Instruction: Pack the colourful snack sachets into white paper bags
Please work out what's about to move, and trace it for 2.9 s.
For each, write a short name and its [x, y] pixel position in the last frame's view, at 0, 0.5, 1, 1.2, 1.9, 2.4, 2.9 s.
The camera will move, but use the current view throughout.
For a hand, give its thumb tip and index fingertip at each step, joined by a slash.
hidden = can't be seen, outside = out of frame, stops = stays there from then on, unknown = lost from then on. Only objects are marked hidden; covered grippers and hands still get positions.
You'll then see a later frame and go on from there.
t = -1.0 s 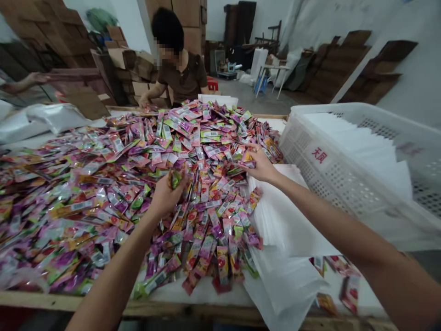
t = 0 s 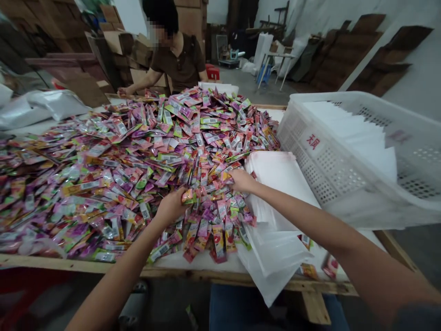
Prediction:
bunch of green and purple sachets: [188, 197] [207, 208] [201, 212] [177, 207] [195, 244] [164, 266] [151, 258]
bunch of colourful sachets: [228, 179] [250, 178] [241, 189] [247, 194] [218, 240] [258, 239] [256, 250]
left hand: [188, 204]/[188, 196] [203, 215]/[210, 210] [195, 217]/[200, 211] [185, 212]/[182, 210] [197, 252]/[192, 245] [177, 265]/[174, 260] [176, 258]/[167, 248]
right hand: [231, 185]/[228, 180] [242, 187]/[243, 178] [238, 207]/[237, 189] [241, 206]/[241, 197] [219, 252]/[222, 237] [247, 245]/[252, 243] [248, 254]/[250, 250]

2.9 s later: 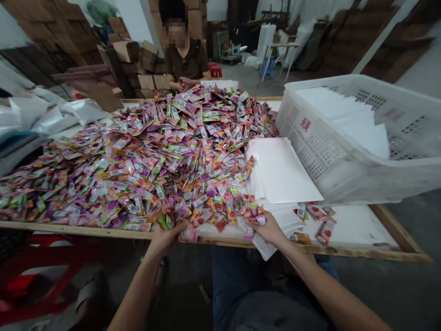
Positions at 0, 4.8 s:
white paper bag: [282, 169] [210, 207]
left hand: [186, 219]/[179, 214] [232, 229]/[229, 222]

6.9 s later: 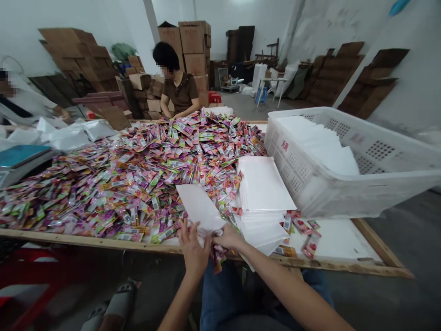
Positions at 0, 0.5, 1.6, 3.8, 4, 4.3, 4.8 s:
white paper bag: [201, 210] [209, 208] [217, 209] [218, 232] [218, 234] [217, 236] [216, 243]
bunch of colourful sachets: [218, 250] hidden [221, 238] hidden hidden hidden hidden
left hand: [209, 234]/[203, 226] [212, 243]/[209, 225] [226, 246]/[230, 245] [236, 271]/[228, 256] [227, 269]/[215, 252] [224, 265]/[224, 262] [197, 270]/[199, 261]

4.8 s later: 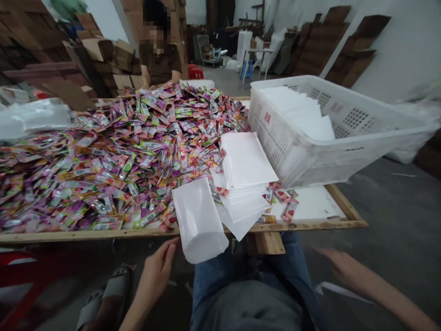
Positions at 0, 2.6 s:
left hand: [181, 247]/[184, 238] [130, 161]/[132, 156]

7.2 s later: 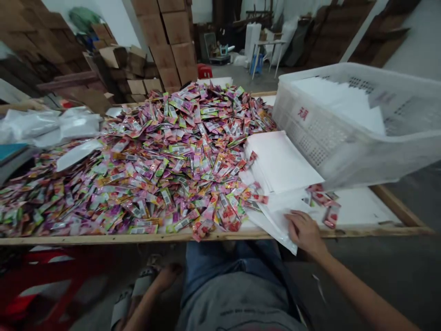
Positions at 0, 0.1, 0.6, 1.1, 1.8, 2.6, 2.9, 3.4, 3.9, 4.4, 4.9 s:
bunch of pink and purple sachets: hidden hidden hidden hidden hidden hidden [193, 161] [200, 152] [195, 143] [205, 181] [175, 162]
bunch of pink and orange sachets: hidden hidden hidden hidden hidden hidden [226, 146] [231, 165] [234, 160] [223, 180] [246, 168]
right hand: [289, 223]/[283, 217] [290, 219]/[287, 213] [245, 183]/[241, 182] [225, 165]/[219, 166] [224, 164]/[217, 162] [210, 160]/[213, 159] [221, 148]/[220, 148] [231, 169]/[225, 167] [231, 164]/[232, 163] [227, 189]/[228, 184] [238, 175]/[242, 172]

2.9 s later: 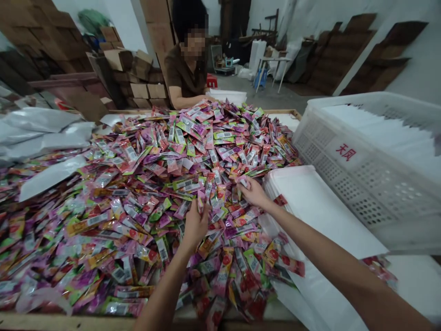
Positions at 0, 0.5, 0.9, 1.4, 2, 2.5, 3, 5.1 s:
bunch of pink and purple sachets: [201, 202] [209, 186] [207, 181] [214, 226] [179, 213] [204, 222] [207, 276] [176, 228]
bunch of pink and orange sachets: [243, 182] [249, 207] [254, 204] [237, 225] [272, 219] [248, 212] [280, 275] [269, 205]
left hand: [207, 205]/[206, 204] [213, 185]/[205, 188] [214, 183]/[212, 183] [218, 235]/[211, 230] [197, 221]/[194, 214] [210, 230]/[204, 231] [224, 279]/[210, 275] [194, 229]/[189, 225]
right hand: [237, 185]/[236, 184] [249, 214]/[242, 210] [251, 209]/[252, 207] [243, 239]/[244, 232] [262, 227]/[266, 222] [249, 222]/[247, 218] [271, 286]/[269, 280] [253, 214]/[260, 212]

